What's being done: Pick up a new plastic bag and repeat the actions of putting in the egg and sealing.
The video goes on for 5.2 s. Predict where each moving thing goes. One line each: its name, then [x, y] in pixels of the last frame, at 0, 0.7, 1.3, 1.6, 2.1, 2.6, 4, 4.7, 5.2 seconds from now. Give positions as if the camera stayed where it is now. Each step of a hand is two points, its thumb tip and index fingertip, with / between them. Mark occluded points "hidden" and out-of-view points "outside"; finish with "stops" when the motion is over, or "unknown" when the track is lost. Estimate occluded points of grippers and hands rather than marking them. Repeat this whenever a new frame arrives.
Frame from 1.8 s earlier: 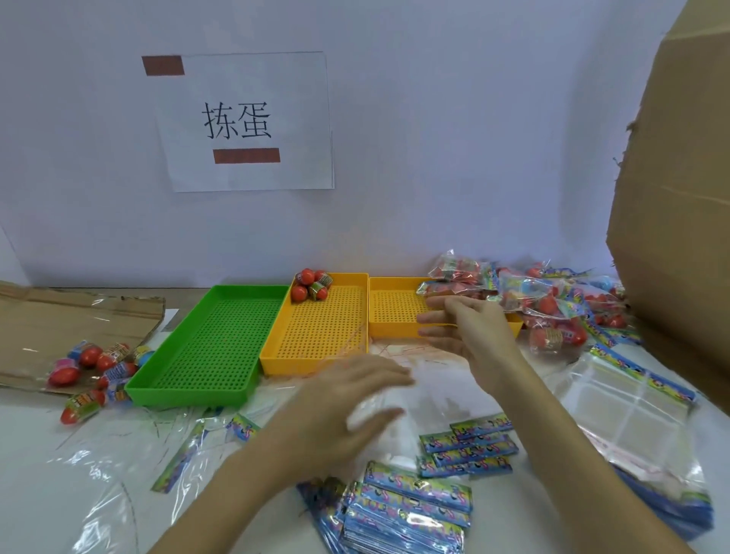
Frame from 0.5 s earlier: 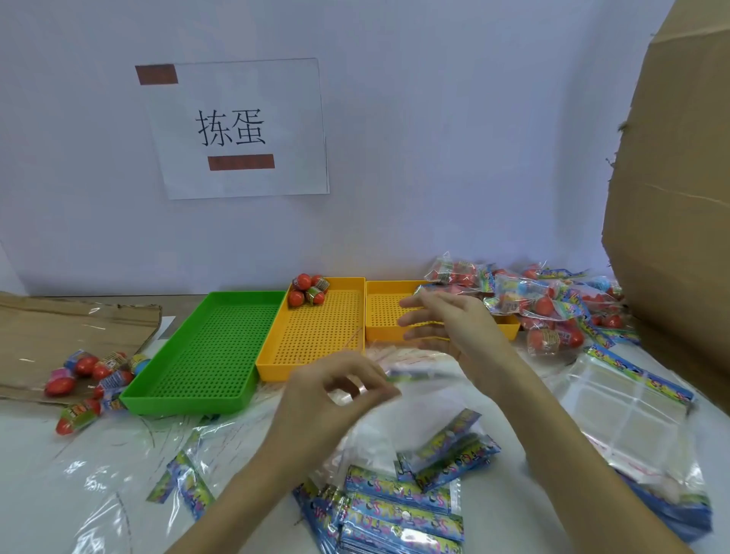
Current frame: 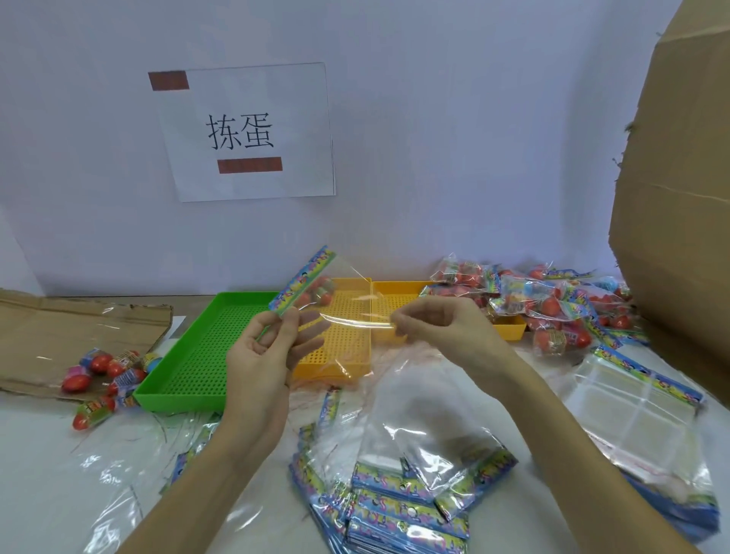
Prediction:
clear plastic bag with colorful header: [333, 314] [320, 315] [340, 337] [343, 347] [338, 327] [328, 346] [268, 344] [314, 352] [321, 375]
red toy egg with printed wrapper: [322, 297] [322, 297] [322, 297] [322, 297] [322, 297] [322, 297] hidden [372, 299] [328, 332]
left hand: [291, 311]/[293, 315] [279, 306]/[278, 311] [324, 329]/[304, 305] [317, 328]/[302, 309] [315, 335]/[317, 346] [341, 344]/[328, 343] [277, 331]/[267, 322] [323, 351]/[309, 328] [340, 355]/[331, 330]
right hand: [396, 320]/[391, 319] [424, 270]/[354, 317] [377, 334]/[377, 348] [387, 317]/[377, 327] [354, 321]/[365, 300] [368, 310]/[358, 328] [312, 301]/[314, 286] [378, 301]/[378, 286] [329, 344]/[338, 320]

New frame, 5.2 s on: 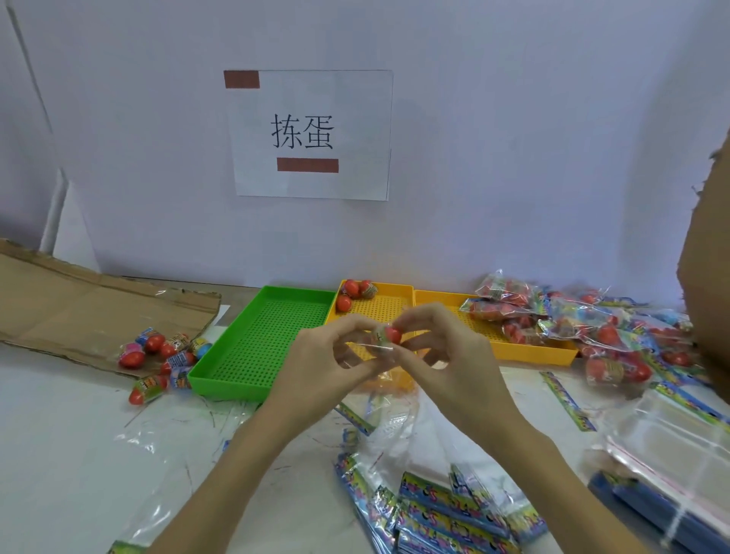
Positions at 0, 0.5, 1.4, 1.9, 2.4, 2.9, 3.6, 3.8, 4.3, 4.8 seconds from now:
clear plastic bag with colorful header: [376, 379] [370, 380] [317, 333] [344, 340] [377, 364] [371, 371] [377, 370] [372, 356] stops
red toy egg with printed wrapper: [386, 337] [356, 361] [306, 354] [320, 366] hidden hidden hidden [347, 364] stops
red toy egg with printed wrapper: [343, 303] [343, 303] [372, 306] [392, 308] [412, 313] [391, 337] [416, 316] [406, 330] [390, 342] [377, 338]
left hand: [397, 361]/[389, 335] [397, 363]/[387, 345] [318, 307]/[297, 292] [342, 328]/[327, 303] [376, 366]/[381, 324] [373, 365]/[381, 324] [371, 354]/[382, 327] [356, 333]/[373, 317] [365, 329]/[382, 311] [367, 324]/[371, 315]
right hand: [387, 348]/[399, 325] [385, 345]/[353, 358] [342, 306]/[345, 292] [368, 302]/[369, 285] [410, 325]/[409, 296] [397, 346]/[388, 321] [417, 330]/[412, 307] [409, 342]/[403, 318] [393, 352]/[397, 324] [376, 359]/[381, 321]

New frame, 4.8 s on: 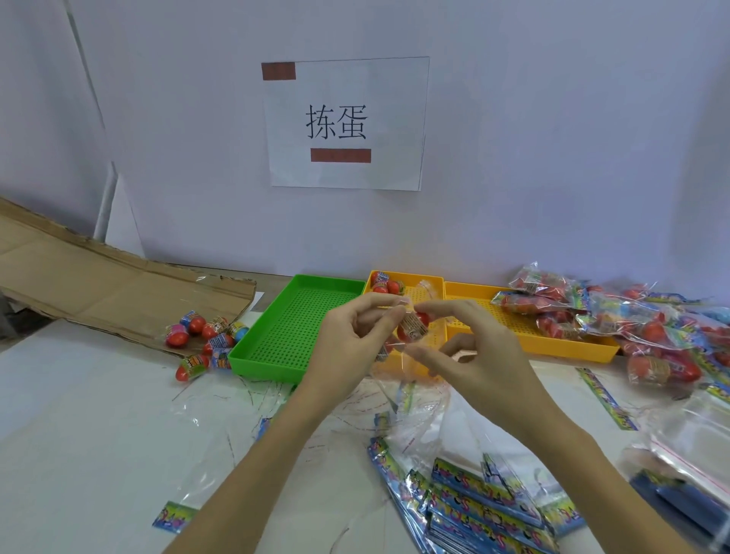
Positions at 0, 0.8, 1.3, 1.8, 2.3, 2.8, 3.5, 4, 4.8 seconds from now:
clear plastic bag with colorful header: [408, 345] [408, 359] [404, 369] [423, 370] [394, 368] [355, 313] [373, 319] [395, 354] [400, 353]
red toy egg with printed wrapper: [386, 347] [388, 372] [388, 377] [405, 355] [376, 354] hidden hidden [372, 355] [377, 350]
red toy egg with printed wrapper: [412, 326] [410, 360] [412, 378] [425, 384] [396, 380] [368, 334] [380, 359] [390, 378] [405, 370]
red toy egg with pink wrapper: [380, 289] [380, 289] [380, 289] [380, 289] [380, 289] hidden hidden [450, 299] [432, 303]
left hand: [401, 312]/[405, 304] [414, 323]/[414, 321] [418, 329]/[423, 320] [422, 371]/[428, 337] [414, 361]/[411, 350] [374, 316]/[356, 303] [389, 326]/[375, 310] [409, 350]/[401, 323] [418, 343]/[418, 301]
right hand: [411, 345]/[415, 309] [425, 341]/[421, 345] [433, 340]/[431, 342] [455, 320]/[450, 324] [428, 304]/[419, 305] [385, 302]/[372, 295] [376, 320]/[373, 302] [456, 301]/[448, 276] [436, 307]/[431, 285]

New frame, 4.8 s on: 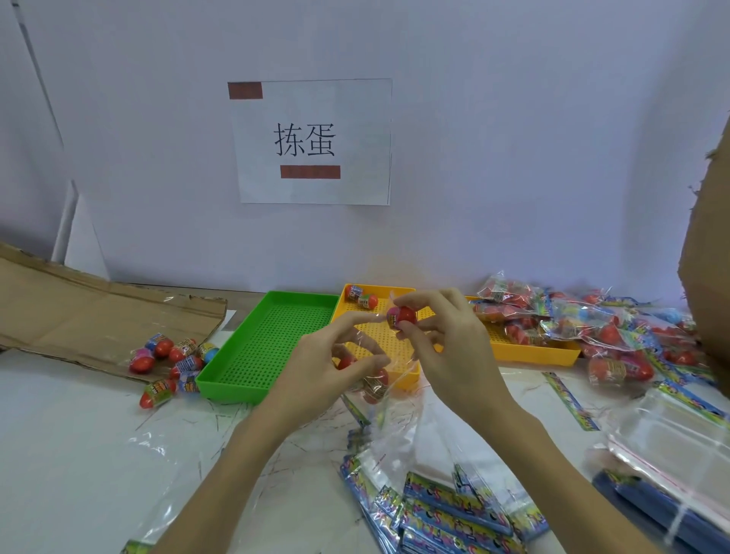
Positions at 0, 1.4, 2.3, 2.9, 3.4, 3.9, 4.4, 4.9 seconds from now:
clear plastic bag with colorful header: [370, 368] [336, 344] [374, 348] [379, 357] [386, 369] [395, 369] [394, 369] [401, 375]
red toy egg with printed wrapper: [347, 367] [323, 373] [355, 382] [362, 383] [369, 384] [375, 386] [375, 386] [387, 402]
red toy egg with printed wrapper: [375, 385] [346, 364] [379, 380] [384, 383] [393, 385] [397, 392] [399, 391] [416, 400]
red toy egg with pink wrapper: [400, 316] [321, 337] [362, 344] [370, 350] [381, 346] [385, 352] [385, 357] [392, 377]
red toy egg with printed wrapper: [367, 302] hidden [442, 307] [401, 337] [417, 327] [417, 336] [412, 362] [416, 377]
left hand: [387, 357]/[386, 316] [344, 330]/[335, 314] [389, 351]/[377, 318] [397, 358]/[392, 320] [391, 348]/[400, 320] [392, 353]/[400, 310] [395, 348]/[403, 313] [390, 328]/[386, 332]
right hand: [404, 320]/[398, 299] [360, 316]/[355, 300] [436, 319]/[446, 301] [408, 344]/[400, 319] [430, 335]/[419, 312] [433, 340]/[420, 324] [416, 359]/[405, 346] [418, 364]/[407, 367]

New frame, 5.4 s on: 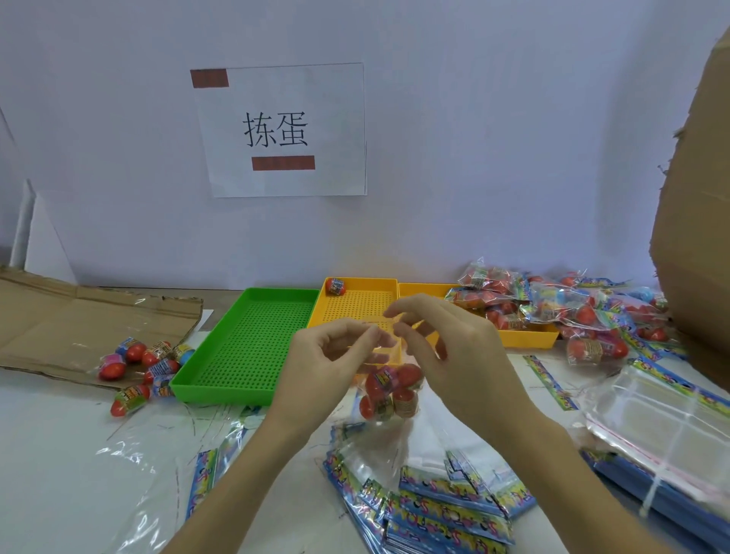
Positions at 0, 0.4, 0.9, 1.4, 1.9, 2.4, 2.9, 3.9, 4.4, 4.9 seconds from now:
clear plastic bag with colorful header: [388, 379] [391, 389] [390, 392] [370, 377] [368, 375] [369, 374] [368, 379] [372, 371] [374, 362] [380, 368]
red toy egg with printed wrapper: [375, 407] [378, 410] [378, 410] [354, 399] [351, 401] [353, 401] [352, 402] [356, 390] [358, 381] [367, 389]
red toy egg with printed wrapper: [404, 402] [410, 409] [409, 413] [381, 401] [379, 402] [380, 402] [381, 402] [389, 388] [388, 378] [397, 380]
red toy egg with pink wrapper: [382, 382] [386, 388] [386, 390] [356, 380] [354, 381] [354, 381] [352, 382] [359, 362] [361, 355] [361, 364]
red toy egg with printed wrapper: [407, 376] [409, 385] [405, 390] [384, 373] [379, 371] [379, 368] [380, 373] [389, 355] stops
left hand: [373, 331]/[384, 337] [378, 346]/[398, 342] [380, 345]/[396, 355] [337, 337]/[362, 338] [334, 332]/[357, 334] [344, 335]/[363, 331] [350, 326]/[364, 331] [335, 338]/[344, 324] [349, 339]/[347, 323] [348, 334]/[347, 301]
right hand: [399, 323]/[389, 314] [389, 334]/[385, 324] [391, 338]/[389, 331] [507, 299]/[505, 306] [433, 331]/[421, 315] [434, 335]/[418, 302] [389, 348]/[389, 346] [412, 336]/[401, 328] [423, 337]/[402, 335] [401, 337]/[396, 312]

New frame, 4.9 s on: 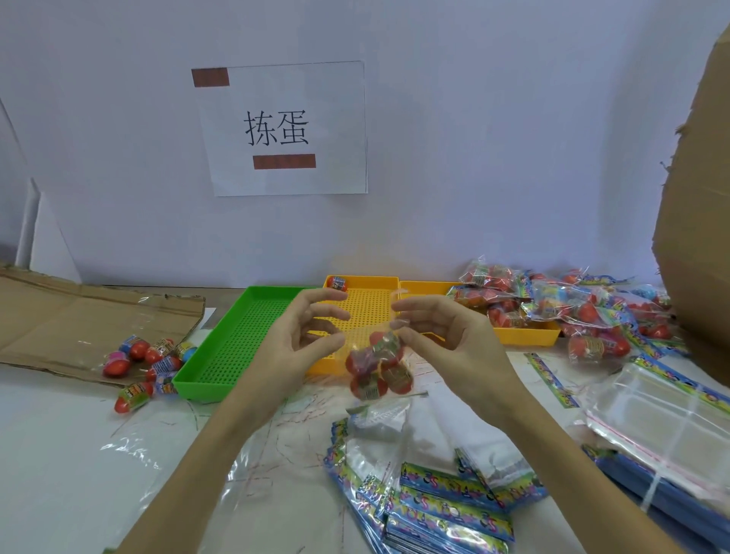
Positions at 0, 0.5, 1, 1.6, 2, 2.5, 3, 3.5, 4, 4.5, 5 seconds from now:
clear plastic bag with colorful header: [380, 366] [371, 359] [381, 351] [365, 335] [382, 314] [378, 319] [380, 312] [385, 318] [383, 307] [517, 271] [517, 271]
red toy egg with printed wrapper: [367, 386] [371, 380] [395, 365] [382, 347] [397, 323] [393, 330] [395, 328] hidden hidden hidden hidden
red toy egg with printed wrapper: [397, 377] [386, 351] [391, 335] [365, 316] [385, 298] [383, 306] [384, 300] hidden hidden hidden hidden
red toy egg with pink wrapper: [362, 361] [349, 366] [367, 366] [356, 354] [372, 330] [367, 335] [370, 331] [381, 321] [377, 321] hidden hidden
red toy egg with printed wrapper: [387, 347] [359, 340] [364, 336] [339, 335] [357, 311] [353, 314] [354, 307] hidden hidden hidden hidden
clear plastic bag with colorful header: hidden hidden hidden hidden hidden hidden hidden hidden hidden [466, 435] [426, 369]
left hand: [348, 331]/[347, 298] [358, 328]/[354, 325] [356, 330]/[346, 325] [340, 317]/[336, 323] [370, 336]/[371, 305] [365, 356]/[363, 315] [367, 353]/[358, 304] [368, 357]/[395, 321] [360, 335]/[347, 310] [469, 453]/[498, 411] [408, 365]/[413, 384]
right hand: [402, 334]/[396, 310] [401, 334]/[397, 338] [411, 314]/[413, 301] [389, 331]/[384, 334] [414, 316]/[412, 327] [411, 319]/[415, 328] [414, 318]/[416, 326] [408, 312]/[388, 334] [402, 337]/[398, 324] [472, 313]/[459, 306] [445, 298]/[411, 337]

